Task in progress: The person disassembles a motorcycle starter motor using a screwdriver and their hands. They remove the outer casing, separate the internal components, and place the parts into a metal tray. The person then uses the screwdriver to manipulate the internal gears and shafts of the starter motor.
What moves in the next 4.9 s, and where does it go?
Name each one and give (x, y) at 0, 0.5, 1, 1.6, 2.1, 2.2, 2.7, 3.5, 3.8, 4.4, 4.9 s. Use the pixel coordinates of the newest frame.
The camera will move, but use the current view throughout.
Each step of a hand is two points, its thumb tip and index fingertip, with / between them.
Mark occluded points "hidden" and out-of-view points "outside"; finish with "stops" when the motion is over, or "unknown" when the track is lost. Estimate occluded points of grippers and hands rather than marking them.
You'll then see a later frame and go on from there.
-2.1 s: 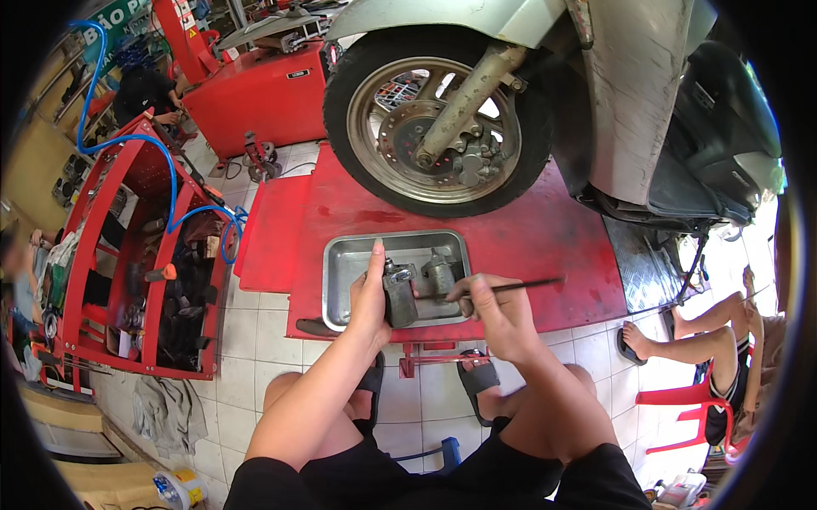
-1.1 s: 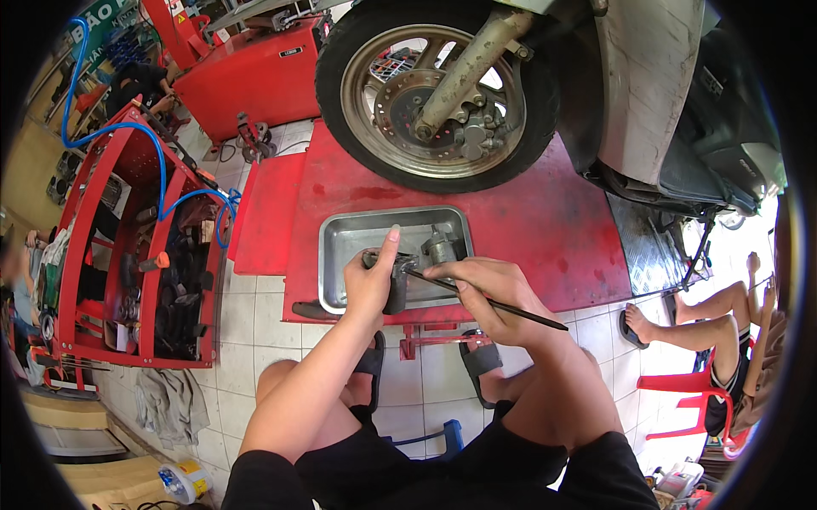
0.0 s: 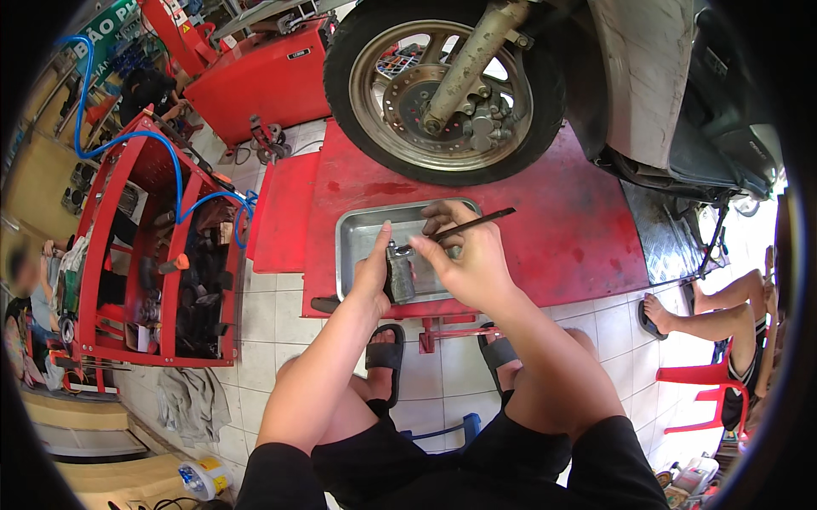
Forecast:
long black screwdriver: (460, 228) (418, 233) (423, 236) (419, 246) (424, 246) (424, 248) (402, 268) (372, 276) (376, 278) (396, 278) (378, 279)
cylindrical starter motor casing: (401, 279) (364, 276) (364, 278) (359, 279) (359, 277) (357, 279) (329, 268) (353, 287) (356, 288) (329, 274) (319, 263)
grey starter motor end cap: (400, 252) (361, 251) (357, 254) (355, 254) (357, 252) (355, 253) (328, 255) (365, 265) (366, 263) (331, 248) (314, 236)
left hand: (386, 224)/(404, 248) (349, 225)/(368, 248) (345, 225)/(362, 251) (341, 224)/(358, 251) (346, 223)/(359, 249) (347, 223)/(357, 249) (349, 243)/(323, 260) (366, 235)/(359, 262) (368, 233)/(368, 258) (322, 218)/(327, 237) (294, 210)/(313, 232)
right hand: (423, 240)/(430, 223) (387, 235)/(395, 216) (395, 233)/(397, 225) (384, 241)/(384, 228) (387, 247)/(388, 238) (385, 243)/(388, 243) (371, 263)/(376, 268) (375, 281)/(380, 263) (376, 273)/(380, 262) (383, 287)/(395, 282) (373, 284)/(383, 280)

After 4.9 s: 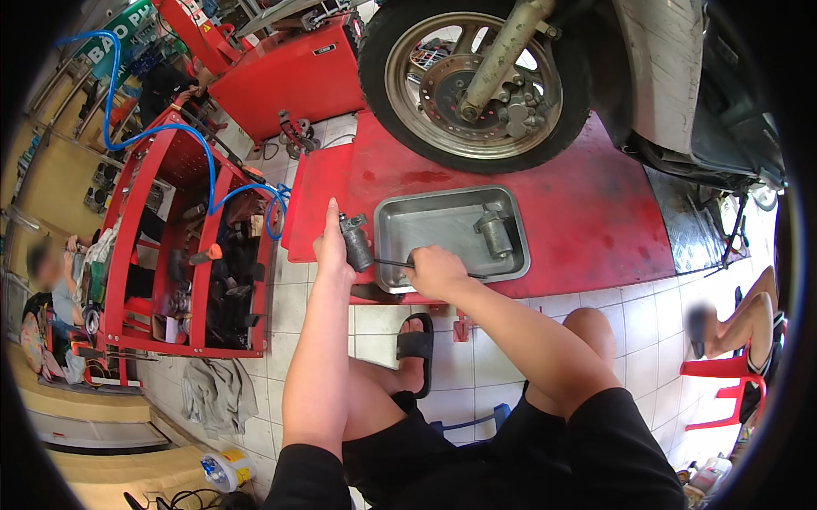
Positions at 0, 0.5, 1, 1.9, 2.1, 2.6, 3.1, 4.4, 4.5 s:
long black screwdriver: (415, 266) (497, 221) (541, 255) (522, 259) (510, 274) (502, 264) (503, 224) (501, 210) (503, 210)
cylindrical starter motor casing: (357, 250) (400, 250) (430, 259) (423, 264) (414, 263) (409, 263) (421, 264) (429, 269) (430, 269)
grey starter motor end cap: (352, 223) (395, 220) (433, 230) (432, 237) (424, 237) (417, 236) (420, 236) (427, 242) (427, 242)
left hand: (332, 198)/(351, 220) (372, 191)/(402, 216) (420, 194)/(433, 225) (423, 203)/(424, 231) (419, 203)/(416, 229) (413, 202)/(415, 231) (410, 206)/(427, 233) (415, 217)/(437, 243) (415, 217)/(437, 243)
right hand: (411, 271)/(420, 267) (490, 213)/(489, 230) (541, 225)/(521, 246) (511, 241)/(490, 234) (500, 275)/(475, 260) (477, 261)/(485, 256) (476, 230)/(483, 206) (491, 216)/(498, 184) (491, 216)/(498, 185)

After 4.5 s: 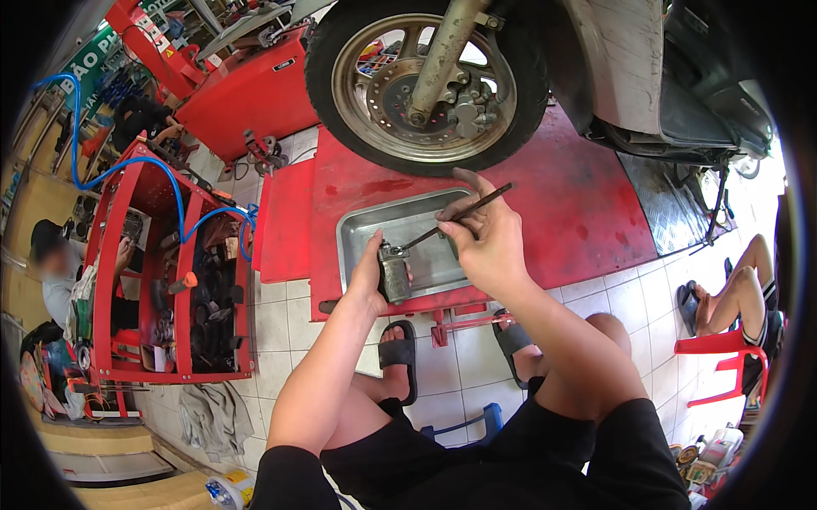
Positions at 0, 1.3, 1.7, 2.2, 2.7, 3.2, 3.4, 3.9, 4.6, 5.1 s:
long black screwdriver: (458, 215) (459, 214) (455, 210) (460, 234) (462, 234) (445, 247) (433, 254) (404, 279) (419, 284) (428, 263)
cylindrical starter motor casing: (396, 279) (392, 277) (391, 278) (385, 278) (386, 278) (366, 275) (345, 275) (321, 286) (340, 286) (343, 283)
grey starter motor end cap: (391, 252) (389, 251) (388, 252) (384, 252) (383, 251) (363, 248) (351, 250) (330, 266) (356, 273) (357, 265)
left hand: (376, 229)/(401, 253) (375, 227)/(399, 252) (374, 228)/(399, 253) (370, 229)/(391, 250) (368, 227)/(391, 251) (351, 218)/(368, 246) (342, 218)/(349, 247) (330, 235)/(324, 261) (366, 248)/(341, 266) (362, 234)/(348, 257)
right hand: (446, 223)/(451, 191) (454, 213)/(452, 193) (448, 211)/(447, 207) (436, 222)/(441, 234) (438, 235)/(440, 228) (422, 251)/(417, 244) (411, 239)/(399, 254) (382, 272)/(380, 279) (391, 284)/(391, 289) (408, 253)/(406, 266)

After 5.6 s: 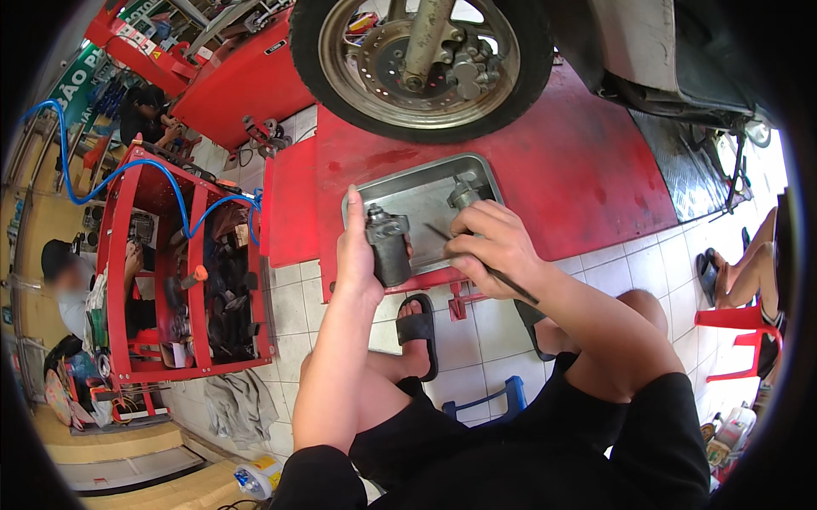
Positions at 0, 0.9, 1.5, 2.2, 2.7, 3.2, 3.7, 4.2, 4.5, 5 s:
long black screwdriver: (483, 264) (473, 234) (479, 206) (482, 205) (483, 221) (465, 207) (488, 185) (446, 192) (423, 197) (388, 204)
cylindrical starter motor casing: (391, 260) (433, 265) (434, 238) (429, 239) (427, 245) (430, 242) (314, 204) (321, 181) (304, 187) (318, 182)
grey starter motor end cap: (386, 227) (445, 249) (454, 227) (452, 227) (455, 237) (458, 232) (465, 200) (397, 224) (380, 218) (373, 245)
starter motor armature with shaft: hidden hidden hidden hidden hidden hidden (303, 186) (302, 167) (284, 176) (300, 166)
left hand: (345, 190)/(393, 218) (405, 217)/(446, 209) (393, 208)/(445, 190) (461, 256)/(450, 233) (451, 259)/(439, 234) (431, 262)/(421, 232) (347, 202)/(332, 204) (349, 166)/(342, 180) (334, 172)/(329, 184) (355, 171)/(346, 179)
right hand: (454, 250)/(458, 246) (451, 289)/(444, 207) (460, 253)/(463, 212) (455, 260)/(449, 207) (462, 275)/(446, 215) (449, 263)/(463, 225) (467, 222)/(483, 175) (395, 245)/(421, 221) (377, 237)/(401, 215) (386, 225)/(406, 217)

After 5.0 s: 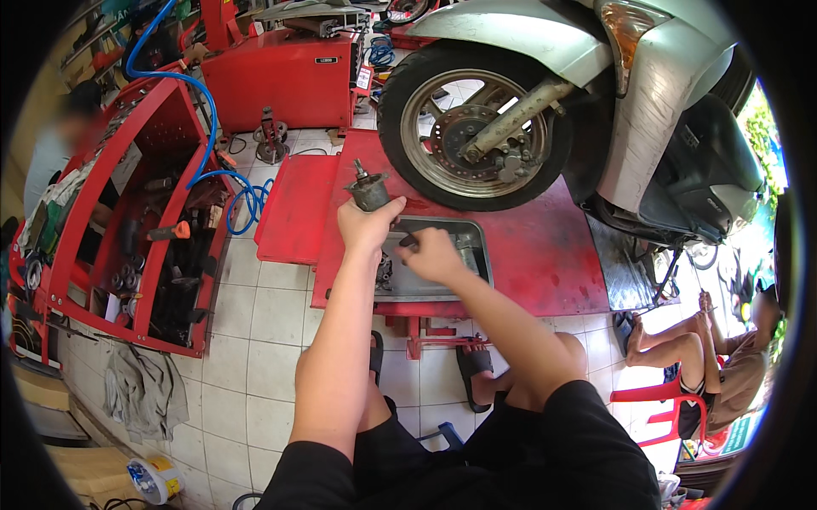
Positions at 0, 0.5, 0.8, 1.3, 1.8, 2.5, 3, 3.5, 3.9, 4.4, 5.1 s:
long black screwdriver: (406, 237) (488, 249) (545, 258) (501, 278) (505, 280) (521, 309) (516, 319) (579, 280) (511, 274) (435, 262) (408, 240)
cylindrical starter motor casing: (370, 194) (434, 245) (448, 252) (451, 286) (465, 284) (483, 301) (479, 324) (389, 260) (430, 205) (338, 188) (349, 180)
starter motor armature with shaft: (361, 173) (445, 244) (462, 256) (468, 291) (483, 281) (506, 293) (502, 321) (582, 254) (482, 275) (401, 241) (396, 252)
left hand: (407, 199)/(394, 202) (441, 246)/(435, 229) (452, 262)/(454, 243) (458, 307)/(463, 277) (468, 302)/(475, 281) (476, 333)/(485, 311) (470, 346)/(480, 330) (386, 277)/(389, 258) (437, 218)/(429, 204) (365, 178)/(350, 176) (380, 174)/(365, 173)
right hand: (401, 253)/(414, 253) (479, 251)/(493, 253) (480, 283)/(491, 259) (470, 311)/(481, 286) (472, 288)/(499, 288) (495, 308)/(515, 301) (487, 332)/(508, 321) (604, 247)/(594, 260) (494, 258)/(496, 276) (409, 229)/(413, 244) (399, 251)/(417, 257)

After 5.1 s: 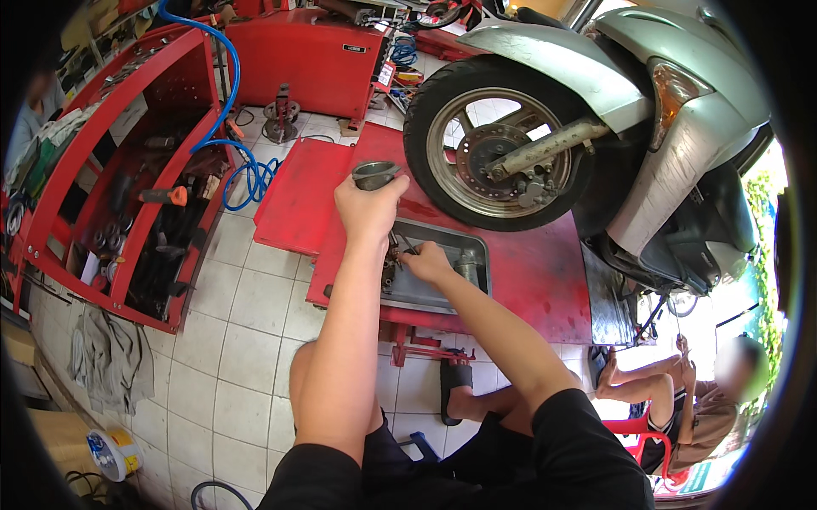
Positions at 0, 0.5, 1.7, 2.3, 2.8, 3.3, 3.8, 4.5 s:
long black screwdriver: (410, 245) (516, 303) (512, 283) (513, 277) (518, 278) (459, 266) (442, 277) (451, 275)
cylindrical starter motor casing: (374, 176) (404, 213) (391, 242) (396, 245) stops
starter motor armature with shaft: (396, 255) (403, 239) stops
left hand: (406, 175)/(389, 171) (425, 224)/(410, 218) (395, 259)/(378, 232) (417, 238)/(400, 212) (438, 389)/(441, 369) (431, 376)/(430, 356) (422, 387)/(423, 366) (421, 380)/(429, 354)
right hand: (399, 255)/(415, 263) (495, 280)/(489, 285) (513, 299)/(509, 295) (515, 284)/(514, 288) (519, 269)/(511, 277) (491, 268)/(472, 265) (441, 294)/(432, 307) (441, 294)/(435, 299)

